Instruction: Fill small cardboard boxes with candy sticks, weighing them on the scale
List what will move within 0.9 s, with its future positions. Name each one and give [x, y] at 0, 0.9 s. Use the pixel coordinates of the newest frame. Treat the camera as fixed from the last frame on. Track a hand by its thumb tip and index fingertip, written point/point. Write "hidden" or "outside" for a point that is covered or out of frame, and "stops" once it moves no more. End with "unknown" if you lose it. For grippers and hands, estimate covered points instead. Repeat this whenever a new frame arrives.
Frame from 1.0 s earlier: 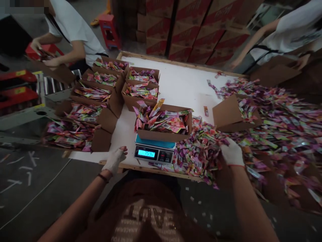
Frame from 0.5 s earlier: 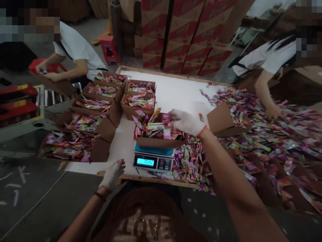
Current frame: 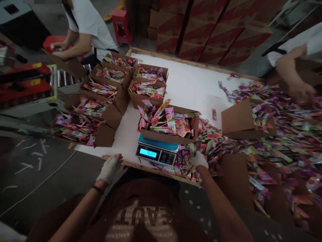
right hand: [193, 156]/[194, 154] [211, 135]/[213, 137]

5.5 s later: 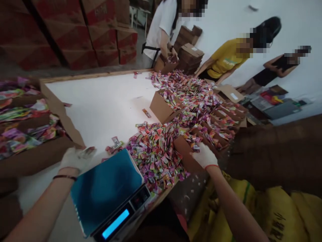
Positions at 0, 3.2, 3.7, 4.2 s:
small cardboard box of candy sticks: [194, 149] [110, 194] stops
right hand: [191, 152]/[193, 146] [123, 191]/[100, 175] [160, 175]/[160, 176] [165, 155]/[165, 155]

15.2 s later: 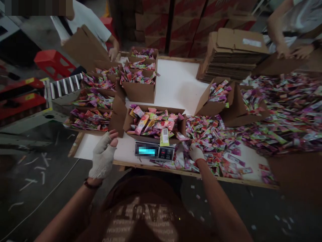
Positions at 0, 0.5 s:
handful of candy sticks: [187, 145] [194, 108]
right hand: [189, 152]/[187, 150] [187, 117]/[190, 118]

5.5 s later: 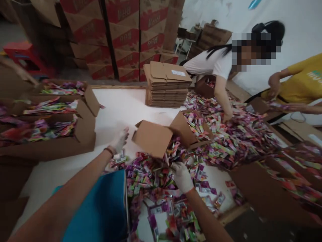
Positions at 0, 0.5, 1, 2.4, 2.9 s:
small cardboard box of candy sticks: [157, 143] [97, 203] outside stops
right hand: [172, 169]/[167, 166] [137, 227]/[129, 224] [155, 189]/[166, 169] outside/[78, 210] [157, 232]/[162, 211]

